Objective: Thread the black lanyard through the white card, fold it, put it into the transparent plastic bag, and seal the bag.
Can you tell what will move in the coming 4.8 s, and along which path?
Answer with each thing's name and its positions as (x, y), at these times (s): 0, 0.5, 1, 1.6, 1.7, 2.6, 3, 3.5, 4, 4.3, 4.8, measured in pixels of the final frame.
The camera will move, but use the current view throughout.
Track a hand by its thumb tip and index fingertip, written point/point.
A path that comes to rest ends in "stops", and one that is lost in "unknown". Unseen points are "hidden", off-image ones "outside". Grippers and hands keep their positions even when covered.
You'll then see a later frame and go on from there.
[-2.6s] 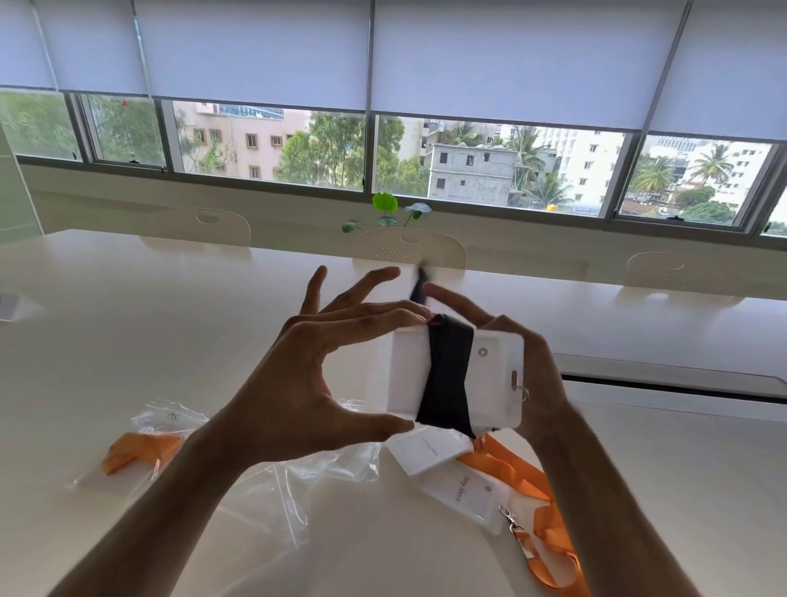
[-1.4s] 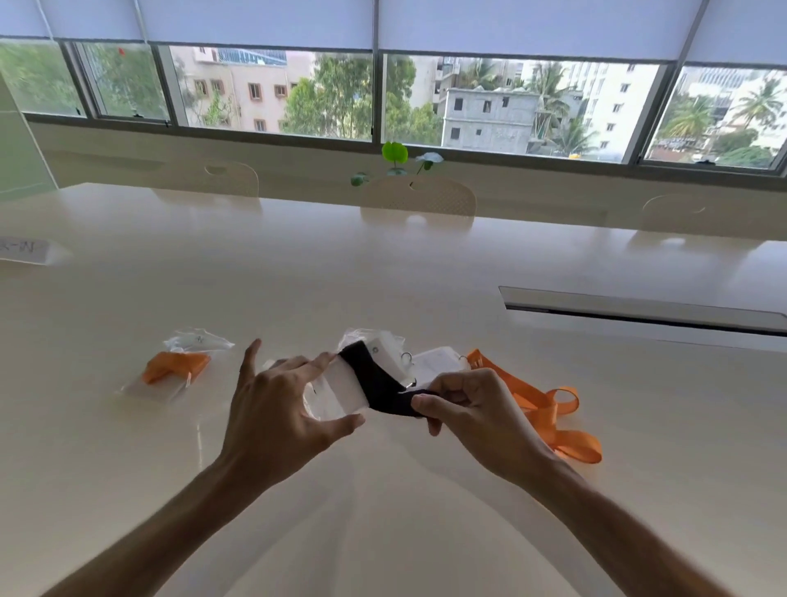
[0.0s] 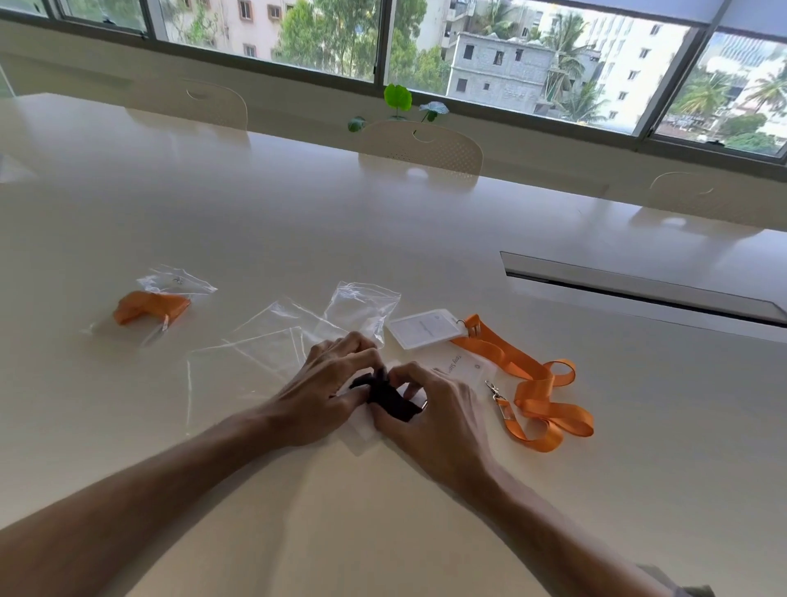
white card with black lanyard: (384, 400) (382, 410) (381, 406) (383, 399) (389, 383) (402, 397) (402, 398) (396, 403) (409, 405) stops
transparent plastic bag: (240, 375) (240, 375) (240, 375) (240, 375) (240, 375) (240, 375) (244, 369) (242, 350) (289, 365) (350, 333) (400, 325)
left hand: (373, 385)/(386, 385) (364, 406)/(379, 393) (362, 382)/(373, 391) (377, 389)/(381, 376) (396, 407)/(381, 361) (391, 427)/(374, 375) (301, 401)/(278, 313) (286, 398)/(245, 346) (327, 410)/(319, 315) (383, 388)/(385, 264) (430, 377)/(428, 264)
right hand: (372, 403)/(386, 383) (397, 389)/(394, 385) (391, 385)/(381, 381) (385, 386)/(377, 405) (398, 376)/(387, 394) (390, 395)/(401, 363) (388, 410)/(398, 364) (378, 410)/(387, 373) (384, 343)/(381, 326) (393, 303)/(380, 301) (406, 293)/(385, 298)

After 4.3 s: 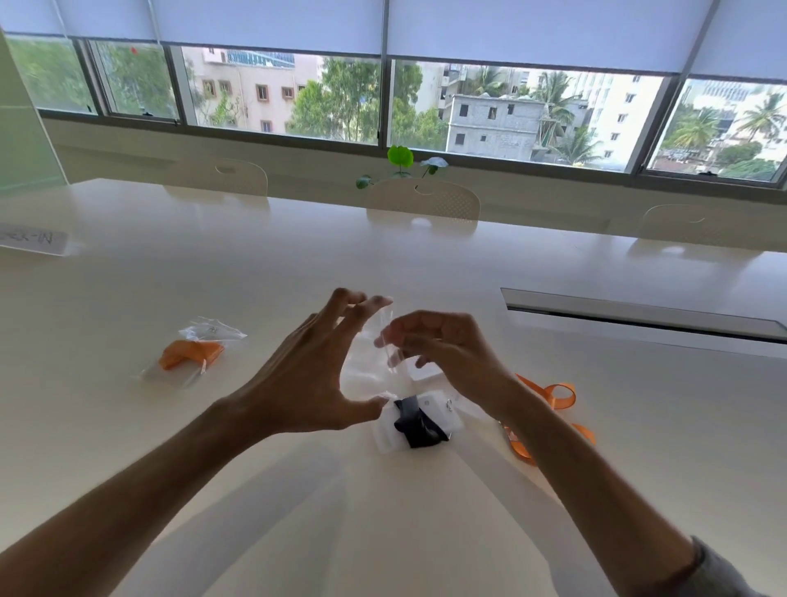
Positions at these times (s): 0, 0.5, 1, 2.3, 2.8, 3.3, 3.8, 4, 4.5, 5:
white card with black lanyard: (417, 421) (417, 421) (417, 421) (404, 390) (395, 409) (391, 414) (392, 405) (388, 408) (382, 407) (376, 402)
transparent plastic bag: (363, 357) (402, 349) (388, 371) (351, 398) (360, 419) (365, 429) (360, 415) (361, 418) (362, 415) (358, 410)
left hand: (393, 407)/(390, 302) (432, 395)/(425, 300) (424, 401)/(416, 325) (386, 437)/(379, 360) (391, 454)/(389, 376) (399, 459)/(390, 367) (392, 455)/(372, 362) (395, 455)/(382, 366) (398, 451)/(387, 367) (396, 440)/(380, 350)
right hand: (398, 334)/(387, 333) (408, 325)/(391, 331) (399, 354)/(385, 355) (396, 426)/(388, 362) (391, 394)/(395, 368) (384, 392)/(398, 366) (390, 385)/(404, 358) (385, 385)/(400, 354) (399, 384)/(404, 382) (395, 381)/(402, 389)

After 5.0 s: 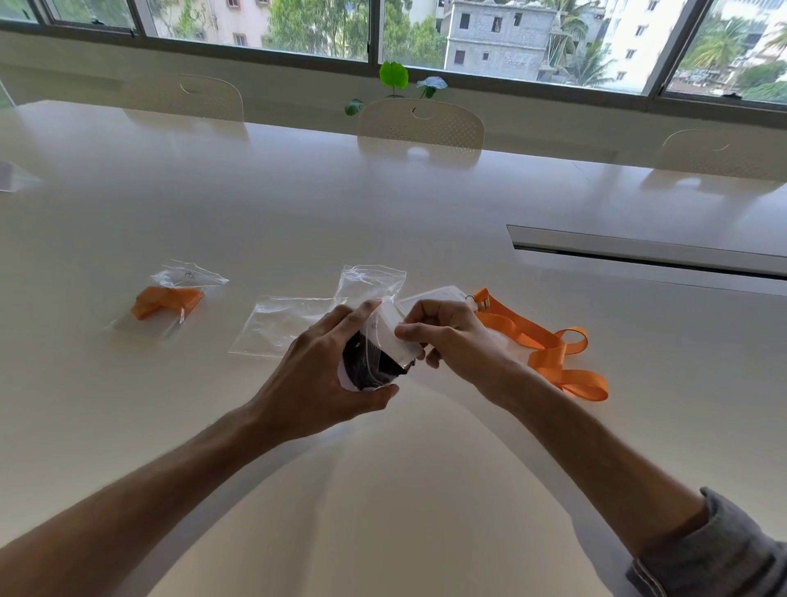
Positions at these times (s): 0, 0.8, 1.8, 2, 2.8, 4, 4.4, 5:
white card with black lanyard: (375, 353) (373, 349) (350, 347) (352, 350) (363, 362) (345, 379) (349, 386) (361, 400)
transparent plastic bag: (355, 364) (349, 357) (342, 356) (344, 357) (356, 371) (339, 388) (343, 393) (362, 407)
left hand: (397, 393)/(378, 296) (388, 391)/(362, 279) (395, 383)/(382, 292) (393, 391)/(384, 292) (404, 398)/(394, 313) (387, 382)/(368, 333) (372, 338)/(361, 337) (359, 350)/(349, 353)
right hand: (396, 330)/(403, 339) (390, 321)/(396, 328) (374, 348)/(366, 345) (377, 350)/(364, 340) (388, 358)/(388, 336) (375, 345)/(381, 343) (386, 344)/(383, 349) (399, 339)/(394, 339)

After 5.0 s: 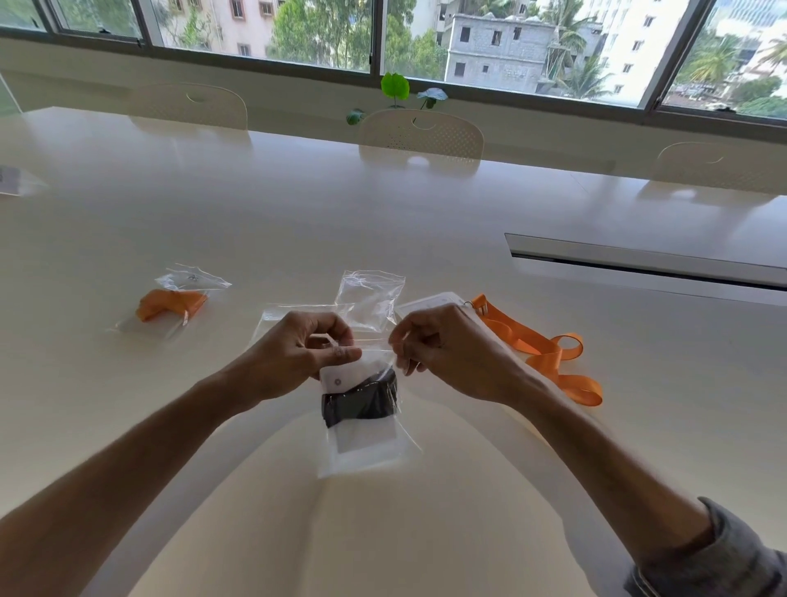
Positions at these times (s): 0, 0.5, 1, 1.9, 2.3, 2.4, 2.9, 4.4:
white card with black lanyard: (360, 401) (363, 400) (380, 381) (379, 383) (378, 380) (381, 382) (378, 377) (370, 372)
transparent plastic bag: (362, 409) (363, 407) (380, 387) (379, 388) (378, 384) (381, 387) (378, 382) (370, 377)
left hand: (359, 353)/(349, 356) (366, 351)/(359, 350) (341, 340)/(346, 341) (345, 336)/(349, 336) (344, 333)/(350, 333) (347, 336)/(352, 334) (343, 329)/(348, 329) (337, 325)/(342, 322)
right hand: (398, 343)/(393, 343) (405, 347)/(403, 357) (417, 337)/(411, 350) (419, 336)/(412, 344) (414, 333)/(408, 339) (413, 331)/(408, 338) (410, 332)/(409, 338) (417, 334)/(413, 337)

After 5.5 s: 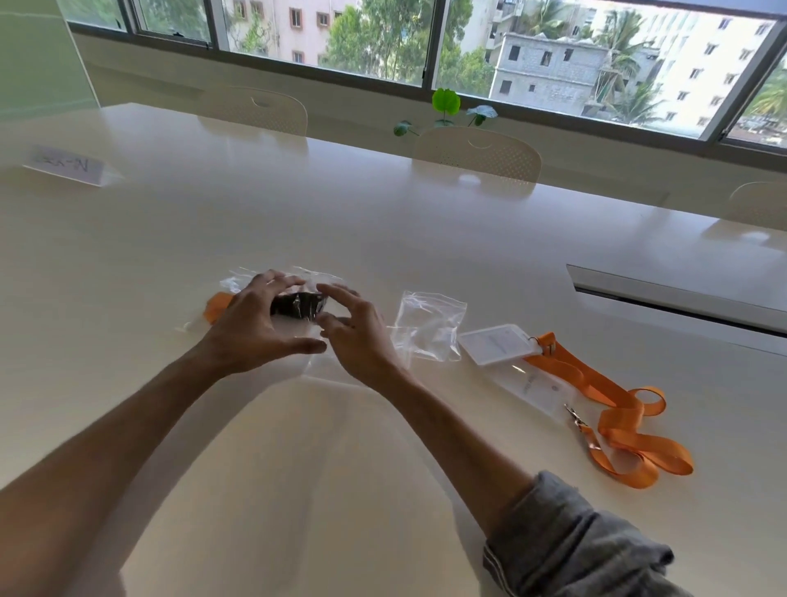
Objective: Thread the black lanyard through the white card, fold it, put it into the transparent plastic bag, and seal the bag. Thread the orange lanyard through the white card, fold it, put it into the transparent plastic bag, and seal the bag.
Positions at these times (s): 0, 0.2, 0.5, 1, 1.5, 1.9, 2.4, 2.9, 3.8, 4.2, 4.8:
white card with black lanyard: (298, 305) (302, 314) (301, 321) (307, 321) (313, 315) stops
transparent plastic bag: (298, 310) (301, 319) (306, 322) (306, 323) (316, 314) stops
transparent plastic bag: (344, 359) (345, 358) (346, 355) (399, 406) (414, 404) (417, 406) (402, 396) stops
white card with orange lanyard: (499, 343) (499, 343) (499, 343) (499, 343) (491, 345) (503, 346) (556, 308) (587, 271) (462, 109) (461, 124) (495, 125)
left hand: (327, 348)/(305, 282) (324, 345)/(311, 292) (328, 335)/(313, 295) (330, 333)/(309, 292) (433, 406)/(412, 362) (438, 409)/(425, 361) (583, 299)/(521, 311) (614, 318)/(576, 241) (493, 128)/(425, 104) (498, 141)/(426, 107) (535, 139)/(469, 106)
right hand: (320, 317)/(316, 286) (327, 327)/(328, 293) (336, 357)/(355, 326) (425, 361)/(424, 342) (501, 364)/(498, 336) (534, 347)/(523, 337) (610, 297)/(592, 283) (618, 306)/(638, 222) (565, 189)/(542, 185) (622, 197)/(624, 191) (560, 209)/(554, 191)

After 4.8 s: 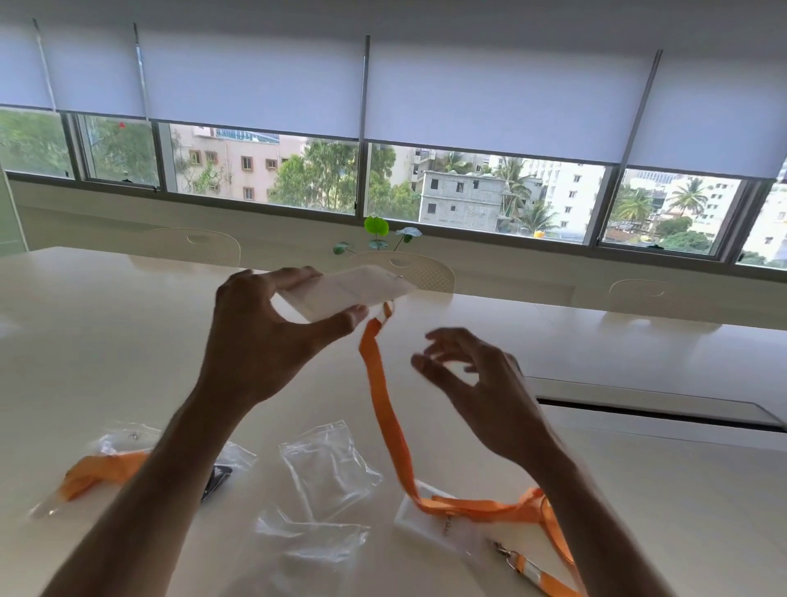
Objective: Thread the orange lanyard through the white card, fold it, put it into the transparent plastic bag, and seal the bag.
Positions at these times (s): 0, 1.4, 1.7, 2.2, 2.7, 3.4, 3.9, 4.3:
white card with orange lanyard: (344, 293) (408, 353) (461, 393) (460, 358) (408, 316) (402, 349) (383, 343) (366, 330)
left hand: (368, 309)/(329, 274) (407, 398)/(402, 321) (461, 441)/(461, 348) (451, 415)/(437, 312) (407, 366)/(389, 283) (391, 391)/(379, 319) (371, 380)/(357, 312) (355, 365)/(336, 301)
right hand: (415, 354)/(420, 330) (431, 315)/(414, 326) (478, 265)/(465, 274) (523, 399)/(464, 343) (400, 391)/(390, 396) (500, 330)/(491, 355) (495, 374)/(484, 382) (462, 373)/(445, 389)

